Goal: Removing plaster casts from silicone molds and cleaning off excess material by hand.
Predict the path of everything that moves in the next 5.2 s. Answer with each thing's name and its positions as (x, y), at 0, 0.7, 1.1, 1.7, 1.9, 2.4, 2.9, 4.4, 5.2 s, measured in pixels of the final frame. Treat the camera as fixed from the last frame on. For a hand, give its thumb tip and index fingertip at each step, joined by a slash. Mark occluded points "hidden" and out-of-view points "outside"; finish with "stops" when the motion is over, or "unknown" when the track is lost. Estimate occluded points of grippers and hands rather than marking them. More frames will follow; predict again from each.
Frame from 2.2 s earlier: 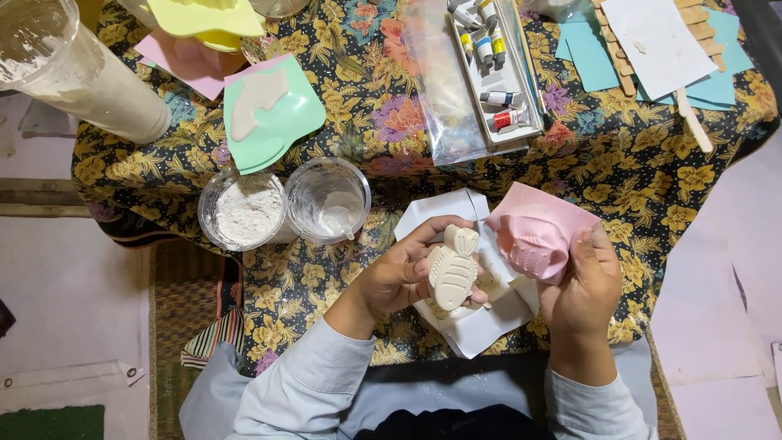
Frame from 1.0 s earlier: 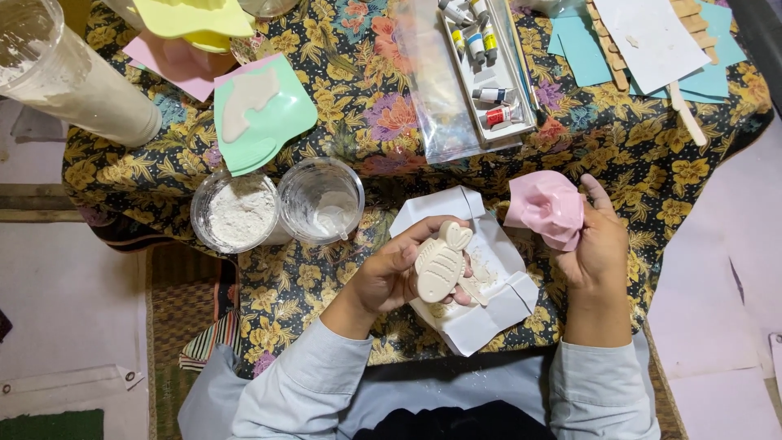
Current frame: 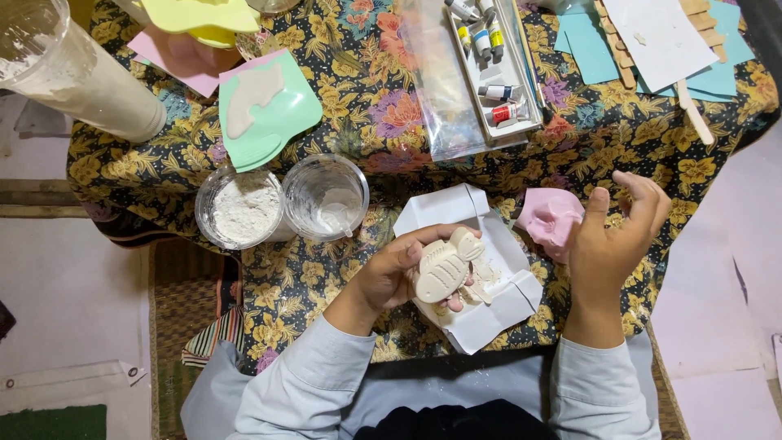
white plaster fish cast: (445, 268) (455, 286) (452, 279) (497, 252) (518, 235) (507, 230) (446, 233) (429, 274) (424, 280)
small wooden scraping stick: (479, 293) (479, 293) (479, 293) (479, 293) (479, 293) (479, 293) hidden (484, 254) (501, 265)
left hand: (420, 249)/(470, 232) (434, 260)/(454, 247) (433, 244)/(447, 243) (442, 230)/(451, 237) (410, 205)/(439, 254) (428, 218)/(461, 245) (427, 213)/(455, 216) (449, 309)/(429, 239) (439, 320)/(427, 246)
right hand: (599, 188)/(614, 174) (492, 280)/(484, 229) (487, 272)/(482, 232) (535, 240)/(529, 212) (562, 235)/(562, 211) (541, 235)/(551, 210) (462, 293)/(476, 234) (512, 277)/(509, 264) (508, 279)/(502, 253)

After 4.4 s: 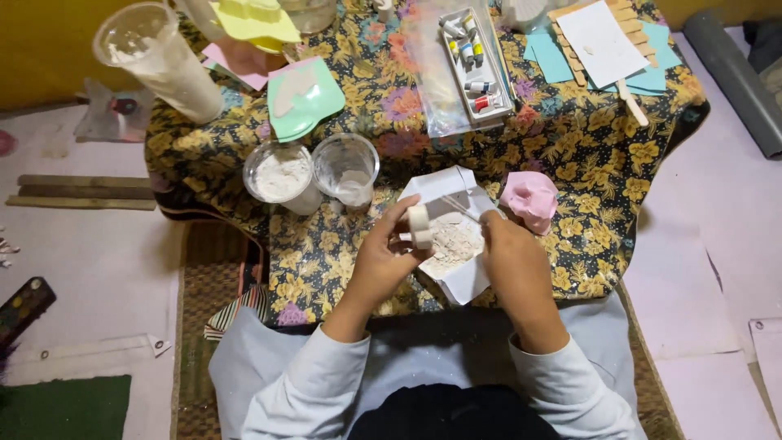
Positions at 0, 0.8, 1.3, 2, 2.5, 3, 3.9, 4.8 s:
white plaster fish cast: (419, 226) (416, 238) (410, 235) (412, 236) (403, 243) (401, 244) (402, 241) (400, 231)
small wooden scraping stick: (462, 209) (474, 212) (466, 216) (454, 220) (426, 228) stops
left hand: (436, 254)/(418, 198) (428, 263)/(418, 214) (411, 260)/(415, 216) (407, 250)/(425, 214) (413, 248)/(427, 224) (406, 249)/(424, 229) (411, 245)/(424, 225) (407, 230)/(423, 213)
right hand: (487, 233)/(484, 223) (481, 228)/(477, 210) (430, 261)/(416, 227) (465, 227)/(459, 217) (442, 234)/(431, 226) stops

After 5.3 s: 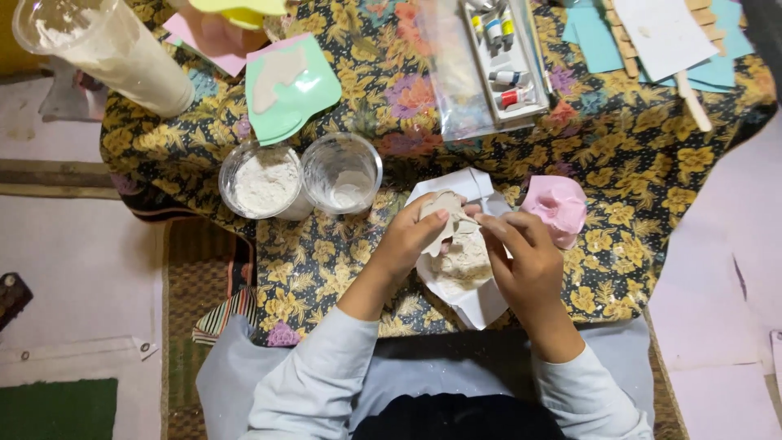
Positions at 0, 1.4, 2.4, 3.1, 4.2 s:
small wooden scraping stick: (468, 218) (462, 227) (452, 232) (457, 234) (451, 236)
right hand: (488, 224)/(480, 216) (481, 230)/(468, 225) (465, 238)/(456, 231) (468, 239)/(460, 234) (461, 241)/(454, 235)

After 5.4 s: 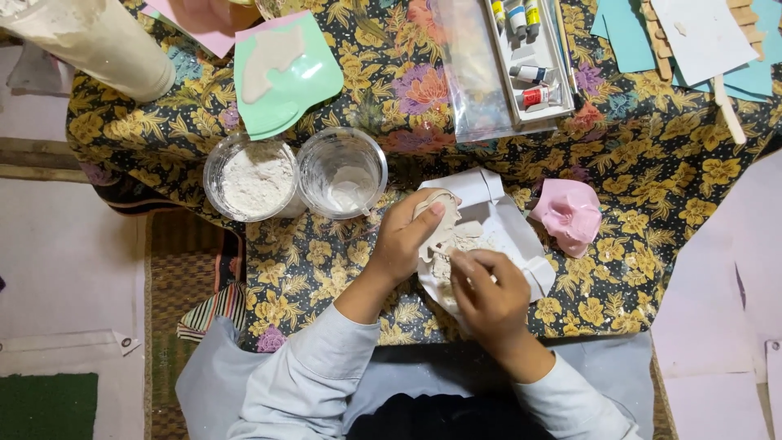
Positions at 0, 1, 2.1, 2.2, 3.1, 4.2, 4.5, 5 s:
white plaster fish cast: (437, 222) (441, 226) (444, 228) (444, 228) (454, 245) (489, 235) (463, 226) (469, 227)
small wooden scraping stick: (448, 252) (464, 236) (467, 227) (467, 227) (477, 235) (563, 243) (536, 252) (520, 259)
left hand: (437, 206)/(458, 203) (438, 209)/(461, 209) (444, 216)/(466, 218) (444, 214)/(464, 217) (442, 219)/(472, 228) (427, 232)/(469, 203) (456, 229)/(473, 198) (470, 245)/(479, 188)
right hand: (455, 257)/(450, 251) (474, 243)/(467, 237) (488, 229)/(477, 226) (488, 230)/(476, 224) (488, 238)/(488, 230) (510, 240)/(504, 215) (490, 254)/(488, 227) (483, 257)/(474, 240)

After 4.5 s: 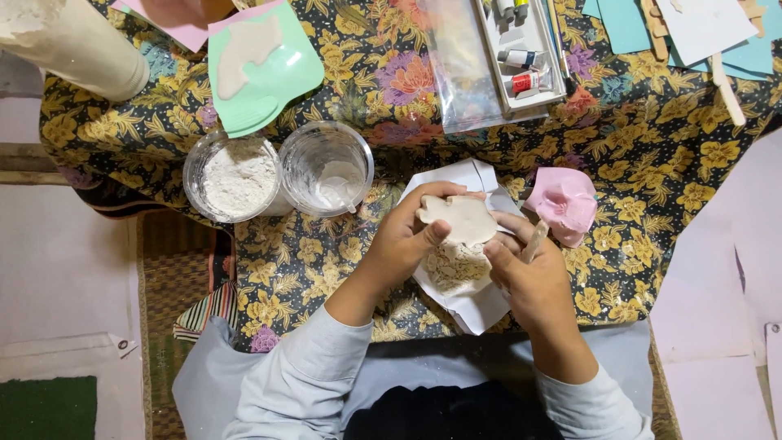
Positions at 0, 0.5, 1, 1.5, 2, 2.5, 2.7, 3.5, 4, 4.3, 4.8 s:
white plaster fish cast: (458, 218) (464, 218) (450, 199) (446, 197) (450, 206) (447, 206) (448, 206) (451, 219) (455, 224) stops
small wooden scraping stick: (534, 242) (517, 250) (491, 228) (470, 236) (474, 231) (468, 239) (469, 235) (477, 224) (481, 227) (482, 226) (488, 217)
left hand: (449, 223)/(467, 188) (464, 238)/(474, 178) (456, 220)/(448, 167) (444, 209)/(440, 159) (445, 213)/(446, 168) (446, 214)/(448, 166) (444, 214)/(447, 165) (445, 228)/(458, 184) (449, 233)/(464, 188) (446, 233)/(462, 189) (451, 240)/(468, 196)
right hand: (487, 245)/(485, 217) (479, 249)/(470, 230) (494, 235)/(489, 220) (475, 246)/(481, 234) (484, 236)/(490, 232) (477, 244)/(479, 239) (481, 243)/(486, 238) (498, 225)/(489, 227) (499, 225)/(490, 226) (500, 227)/(494, 227) (507, 226)/(503, 225)

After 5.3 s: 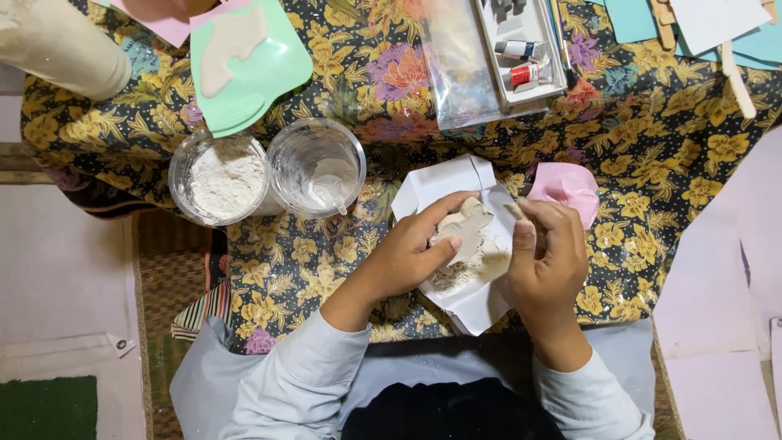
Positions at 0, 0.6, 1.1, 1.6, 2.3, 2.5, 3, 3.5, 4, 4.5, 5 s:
white plaster fish cast: (462, 230) (457, 232) (468, 250) (469, 245) (464, 244) (466, 244) (477, 254) (434, 214) (429, 224) stops
small wooden scraping stick: (516, 213) (484, 217) (516, 269) (526, 264) (530, 246) (500, 256) (548, 236) (509, 239) (451, 245) (444, 247) (444, 251)
left hand: (453, 243)/(473, 195) (457, 248)/(469, 204) (442, 257)/(489, 225) (465, 268)/(496, 221) (458, 266)/(483, 224) (462, 270)/(480, 216) (484, 295)/(485, 221) (404, 194)/(450, 163) (402, 198)/(450, 182) stops
right hand: (526, 216)/(520, 201) (502, 223)/(501, 216) (483, 259)/(491, 243) (487, 253)/(497, 234) (500, 231)/(488, 227) (468, 246)/(478, 211) (503, 225)/(490, 216) (513, 248)/(489, 215) (466, 256)/(461, 248) (460, 248)/(454, 249) (457, 250)/(450, 251)

